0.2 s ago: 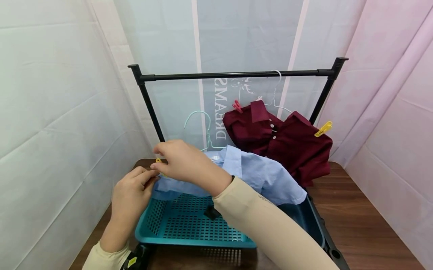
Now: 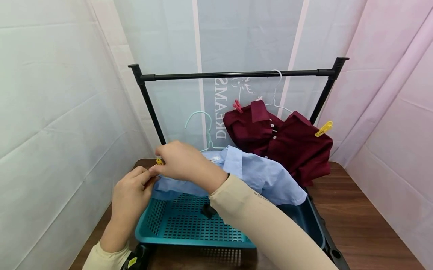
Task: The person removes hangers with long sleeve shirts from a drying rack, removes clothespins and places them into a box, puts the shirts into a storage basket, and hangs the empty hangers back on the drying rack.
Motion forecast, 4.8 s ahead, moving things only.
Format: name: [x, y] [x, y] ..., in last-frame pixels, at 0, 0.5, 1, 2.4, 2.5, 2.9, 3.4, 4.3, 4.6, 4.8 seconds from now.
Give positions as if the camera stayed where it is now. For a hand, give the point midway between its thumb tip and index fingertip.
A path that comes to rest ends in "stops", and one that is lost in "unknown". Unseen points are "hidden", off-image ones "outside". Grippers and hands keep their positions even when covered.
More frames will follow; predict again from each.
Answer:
light blue shirt: [238, 170] [237, 171] [237, 171] [233, 171] [233, 172] [243, 167] [213, 175] [222, 175] stops
yellow clothespin: [160, 161] [159, 163] [157, 163] [161, 173] [167, 175] [188, 177] [220, 179] [275, 187] [285, 192] [290, 194]
right hand: [158, 170] [156, 170] [155, 169] [157, 175] [162, 177] [186, 183] [220, 185] [279, 190] [288, 194] [292, 194]

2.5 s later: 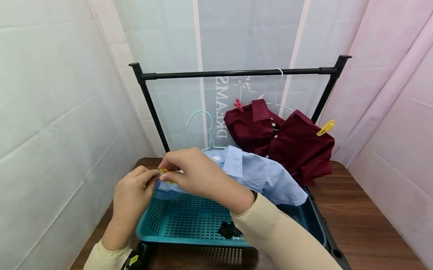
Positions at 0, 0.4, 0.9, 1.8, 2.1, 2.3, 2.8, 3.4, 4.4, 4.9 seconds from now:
light blue shirt: [233, 171] [243, 167] [213, 174] [222, 175] [222, 175] [222, 174] [223, 175] [224, 179] [223, 181] [227, 179]
mint green wire hanger: [212, 146] [212, 146] [211, 146] [210, 145] [210, 145] [210, 145] [212, 147] [218, 156] [223, 163] [228, 155]
yellow clothespin: [166, 174] [187, 176] [219, 179] [275, 187] [285, 192] [290, 194] [302, 198] [295, 235] stops
left hand: [159, 176] [160, 176] [160, 176] [160, 175] [160, 175] [160, 175] [160, 175] [163, 176] [166, 180] [165, 183]
right hand: [161, 176] [185, 182] [219, 185] [280, 190] [288, 194] [293, 193] [302, 197] [304, 183] [285, 187] [290, 182]

